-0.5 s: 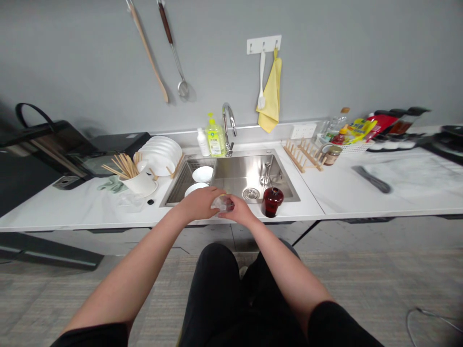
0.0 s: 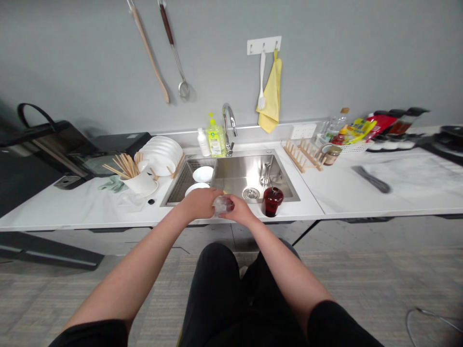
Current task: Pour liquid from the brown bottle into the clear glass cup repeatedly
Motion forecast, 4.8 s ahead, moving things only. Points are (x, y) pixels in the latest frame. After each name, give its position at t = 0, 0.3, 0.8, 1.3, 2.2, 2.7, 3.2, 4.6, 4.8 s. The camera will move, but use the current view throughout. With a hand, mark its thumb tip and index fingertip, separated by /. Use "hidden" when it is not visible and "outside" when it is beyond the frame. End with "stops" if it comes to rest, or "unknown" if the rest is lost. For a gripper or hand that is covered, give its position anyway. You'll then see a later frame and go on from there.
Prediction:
clear glass dispenser cup: (223, 205) (223, 207) (224, 207) (223, 206) (223, 204) (222, 207) hidden hidden (130, 201)
white pump top with tube: (218, 202) (218, 204) (219, 203) (219, 202) (219, 200) (215, 204) hidden hidden (117, 198)

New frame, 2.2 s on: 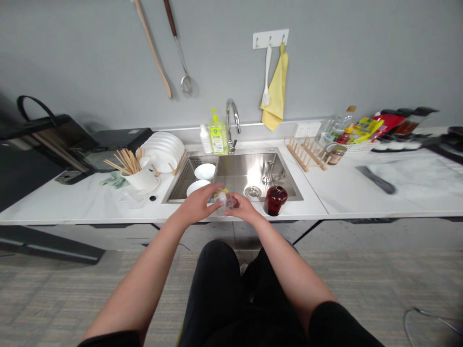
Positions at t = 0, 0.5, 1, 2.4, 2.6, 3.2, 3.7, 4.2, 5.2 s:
clear glass dispenser cup: (225, 201) (223, 205) hidden hidden (131, 197) stops
white pump top with tube: (222, 198) (218, 202) hidden hidden (118, 194) hidden hidden hidden hidden
small black bottle cap: (153, 199) (153, 199) (153, 199) (153, 199) (153, 199) hidden hidden (231, 185) (284, 189)
left hand: (222, 205)/(224, 190) (221, 211)/(215, 195) unknown
right hand: (222, 215)/(223, 199) (220, 216)/(221, 198) (222, 209)/(222, 202) (222, 208)/(222, 202) (222, 208)/(222, 202) (222, 208)/(222, 203) (223, 208)/(222, 203) (255, 216)/(255, 207) (267, 206)/(276, 189)

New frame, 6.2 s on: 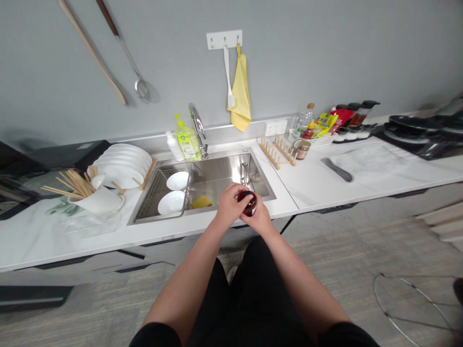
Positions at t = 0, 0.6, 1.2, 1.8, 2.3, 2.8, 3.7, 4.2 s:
brown bottle with white label: (248, 203) (248, 203) (248, 204) (225, 208) (111, 228) (100, 230) stops
small black bottle cap: (244, 197) (245, 197) (246, 198) (224, 202) (100, 223) (87, 224) stops
left hand: (249, 196)/(249, 190) (250, 197)/(245, 187) (253, 198)/(251, 186) (232, 221)/(221, 201) (126, 226)/(107, 227) (112, 232)/(84, 234) (187, 204)/(185, 199) (111, 230)/(70, 237)
right hand: (240, 212)/(248, 193) (240, 213)/(249, 193) (240, 214)/(249, 194) (218, 221)/(224, 197) (232, 199)/(233, 191) (235, 199)/(236, 195) (237, 199)/(242, 205) (237, 199)/(242, 205)

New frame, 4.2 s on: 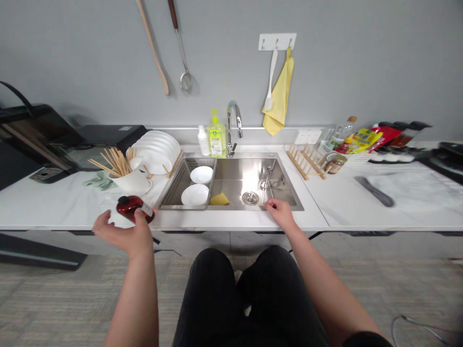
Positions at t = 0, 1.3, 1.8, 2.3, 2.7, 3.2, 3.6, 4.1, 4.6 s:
brown bottle with white label: (135, 209) (247, 203) (261, 208) (304, 213) (310, 212) (304, 217) (304, 217) (278, 214) (275, 215)
small black bottle cap: (124, 201) (248, 197) (262, 201) (311, 203) (318, 202) (311, 206) (311, 206) (280, 205) hidden
left hand: (144, 212)/(110, 212) (257, 214)/(247, 197) (252, 213)/(250, 199) (233, 205)/(236, 202) (236, 208)/(238, 204) (235, 206)/(235, 202) (236, 207)/(237, 203) (262, 209)/(264, 201) (280, 207)/(271, 205)
right hand: (265, 204)/(268, 211) (257, 216)/(258, 196) (257, 221)/(258, 201) (296, 222)/(300, 208) (300, 222)/(306, 206) (262, 216)/(259, 216) (287, 232)/(295, 231) (267, 222)/(277, 203) (263, 223)/(270, 204)

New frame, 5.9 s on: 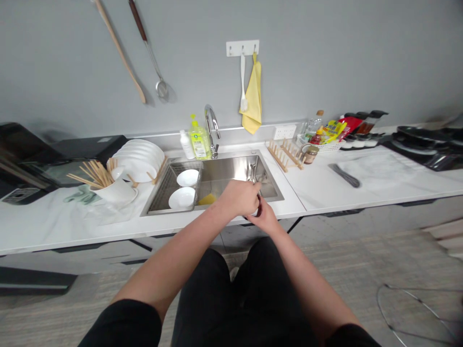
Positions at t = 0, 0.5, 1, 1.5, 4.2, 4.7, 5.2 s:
brown bottle with white label: (255, 207) (255, 207) (251, 205) (252, 205) (251, 207) (270, 204) (302, 194)
small black bottle cap: hidden hidden hidden (212, 194) (117, 227) stops
left hand: (260, 197)/(256, 192) (255, 196)/(253, 195) (228, 185)/(229, 185) (214, 196)/(211, 192) (117, 230)/(104, 229) (160, 211)/(155, 202) (205, 210)/(206, 202)
right hand: (245, 215)/(250, 200) (246, 215)/(251, 199) (246, 215)/(251, 196) (246, 215)/(252, 196) (245, 215)/(251, 199) (263, 212)/(271, 198) (294, 199)/(303, 188)

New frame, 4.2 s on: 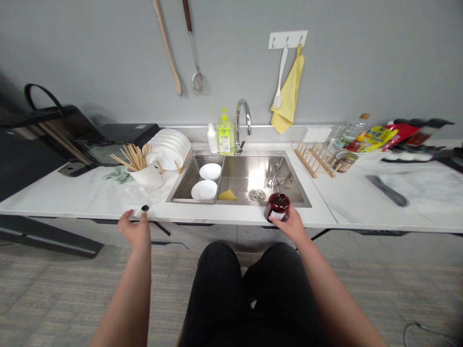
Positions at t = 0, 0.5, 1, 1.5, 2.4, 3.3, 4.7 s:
brown bottle with white label: (277, 208) (299, 209) (335, 203) (331, 196) stops
clear glass dispenser cup: (137, 194) (137, 194) (137, 194) (137, 194) (145, 190) (229, 195) (258, 207)
white pump top with tube: hidden hidden hidden hidden hidden (223, 190) (256, 204)
left hand: (145, 211)/(134, 208) (187, 199)/(183, 190) (228, 205)/(229, 196) (226, 204)/(226, 196) (148, 182)/(139, 184) (221, 192)/(224, 186) (259, 208)/(257, 193)
right hand: (269, 216)/(276, 200) (290, 215)/(298, 202) (325, 207)/(336, 197) (332, 199)/(355, 186) (270, 202)/(268, 196) (263, 211)/(261, 199) (253, 219)/(257, 203)

